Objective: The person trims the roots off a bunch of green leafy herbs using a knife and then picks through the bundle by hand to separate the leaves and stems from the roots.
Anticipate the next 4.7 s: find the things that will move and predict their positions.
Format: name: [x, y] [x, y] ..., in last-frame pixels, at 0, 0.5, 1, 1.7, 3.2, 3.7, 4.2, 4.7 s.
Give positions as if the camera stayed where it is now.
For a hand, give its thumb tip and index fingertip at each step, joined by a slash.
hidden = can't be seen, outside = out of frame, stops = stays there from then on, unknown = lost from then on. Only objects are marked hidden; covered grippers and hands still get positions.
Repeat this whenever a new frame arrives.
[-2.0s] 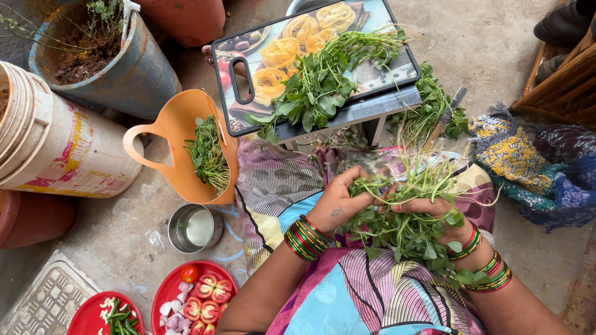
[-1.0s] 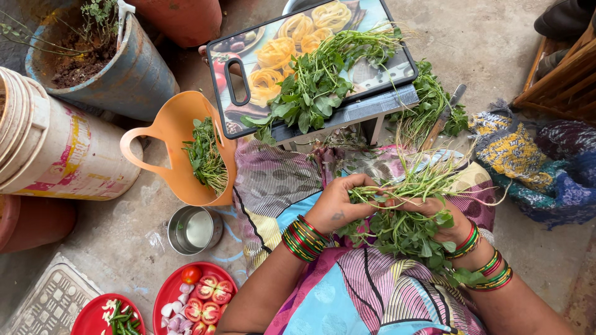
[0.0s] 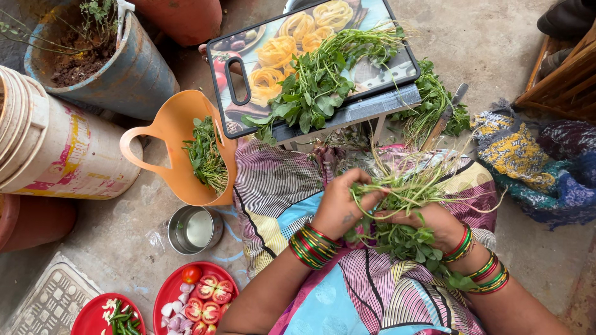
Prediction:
large bunch of leafy herbs with roots: [410, 212] [409, 216] [409, 214] [406, 211] [443, 206] [453, 206] [412, 214] [409, 214]
small bunch of leafy herb sprigs: hidden hidden hidden hidden [344, 187] [314, 182] [329, 173] [329, 175]
left hand: [379, 191]/[371, 185] [383, 200]/[375, 190] [373, 190]/[378, 191] [377, 198]/[375, 188] [335, 170]/[343, 167] [295, 153]/[304, 149] [301, 139]/[312, 137] [296, 137]/[307, 136]
right hand: [387, 215]/[378, 198] [379, 225]/[370, 208] [382, 219]/[373, 206] [393, 203]/[380, 198] [422, 185]/[417, 178] [437, 186]/[431, 180] [375, 219]/[377, 204] [375, 216]/[374, 207]

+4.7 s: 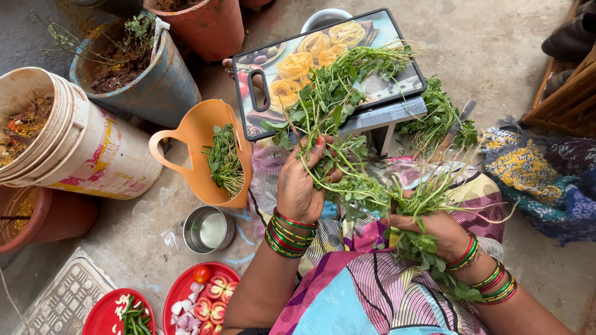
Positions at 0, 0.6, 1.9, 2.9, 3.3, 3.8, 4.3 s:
large bunch of leafy herbs with roots: [421, 219] [457, 208] [438, 216] [442, 200] [414, 198] [392, 198] [446, 207]
small bunch of leafy herb sprigs: [345, 175] [341, 173] [382, 204] [279, 215] [275, 227] [278, 227] [318, 199]
left hand: [315, 140]/[325, 139] [307, 142]/[316, 139] [381, 193]/[388, 188] [271, 214]/[278, 190] [268, 215]/[271, 194] [268, 219]/[266, 199] [317, 205]/[322, 180]
right hand: [387, 219]/[387, 211] [435, 188]/[429, 178] [411, 206]/[409, 195] [403, 200]/[406, 195] [381, 196]/[385, 193] [361, 195]/[365, 192] [415, 208]/[395, 193]

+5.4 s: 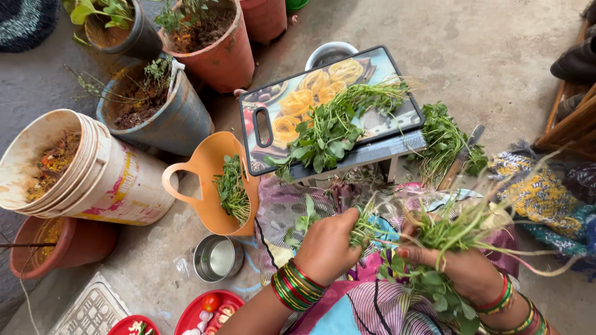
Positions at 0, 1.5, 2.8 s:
large bunch of leafy herbs with roots: [441, 253] [400, 93] [389, 93]
small bunch of leafy herb sprigs: [352, 229] [347, 108] [339, 109]
left hand: [368, 239]/[350, 229] [363, 102]/[362, 90] [342, 101]/[335, 87]
right hand: [404, 251]/[404, 237] [379, 104]/[377, 90] [374, 97]/[387, 86]

